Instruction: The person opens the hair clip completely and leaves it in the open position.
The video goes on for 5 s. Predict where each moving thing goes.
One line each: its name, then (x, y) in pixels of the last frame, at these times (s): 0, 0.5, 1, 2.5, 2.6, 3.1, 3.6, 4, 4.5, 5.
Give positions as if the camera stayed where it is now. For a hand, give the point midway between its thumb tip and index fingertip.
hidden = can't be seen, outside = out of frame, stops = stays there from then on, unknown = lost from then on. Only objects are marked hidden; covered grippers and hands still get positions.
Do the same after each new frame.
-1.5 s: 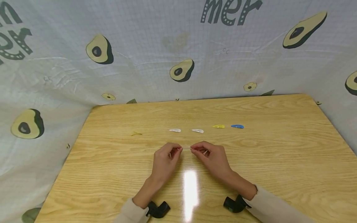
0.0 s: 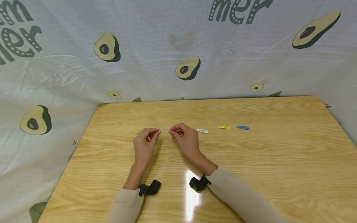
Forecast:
white snap hair clip: (165, 129) (161, 129) (158, 129) stops
left hand: (157, 132) (154, 131) (151, 130) (150, 132) (150, 132) (150, 132) (150, 132) (150, 131) (150, 128) (161, 127)
right hand: (167, 131) (164, 129) (160, 130) (160, 132) (160, 132) (160, 131) (160, 131) (160, 131) (161, 130) (168, 128)

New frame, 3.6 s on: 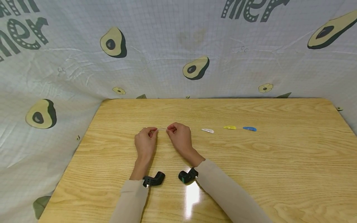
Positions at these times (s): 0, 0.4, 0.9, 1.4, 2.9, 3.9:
left hand: (155, 130) (155, 129) (155, 127) (166, 125) (180, 128) (179, 128)
right hand: (165, 129) (165, 129) (166, 129) (173, 126) (186, 126) (186, 131)

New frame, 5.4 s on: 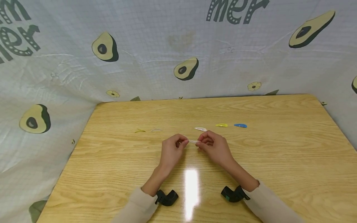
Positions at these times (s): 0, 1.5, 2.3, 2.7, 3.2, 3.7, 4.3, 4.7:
white snap hair clip: (193, 141) (208, 161) (208, 161) (208, 161) (208, 162) (208, 162) (208, 161) (205, 156)
left hand: (186, 141) (201, 162) (201, 163) (200, 163) (201, 165) (200, 165) (202, 163) (198, 157)
right hand: (195, 142) (209, 162) (209, 162) (210, 162) (210, 162) (210, 163) (210, 162) (207, 157)

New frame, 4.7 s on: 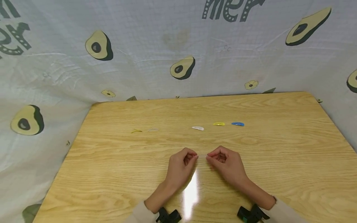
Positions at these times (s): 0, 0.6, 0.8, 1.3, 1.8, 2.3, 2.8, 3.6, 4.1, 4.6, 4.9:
white snap hair clip: (202, 155) (192, 145) (189, 141) (180, 134) (176, 130) (174, 128) stops
left hand: (195, 156) (185, 146) (182, 142) (174, 135) (169, 129) (167, 130) (166, 131) (166, 131) (166, 130) (165, 130) (170, 130)
right hand: (205, 157) (195, 147) (192, 143) (183, 135) (179, 130) (177, 129) (176, 129) (176, 130) (176, 130) (176, 128) (179, 127)

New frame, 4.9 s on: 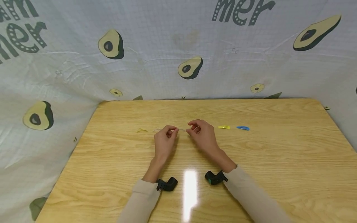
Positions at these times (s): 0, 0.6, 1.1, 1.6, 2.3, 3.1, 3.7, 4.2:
white snap hair clip: (202, 129) (202, 129) (203, 130) (203, 129) (203, 130) (204, 131) (207, 134) (208, 144)
left hand: (176, 129) (191, 130) (197, 129) (197, 130) (196, 129) (197, 130) (199, 133) (200, 144)
right hand: (185, 127) (200, 128) (205, 129) (204, 129) (205, 131) (205, 133) (208, 135) (209, 145)

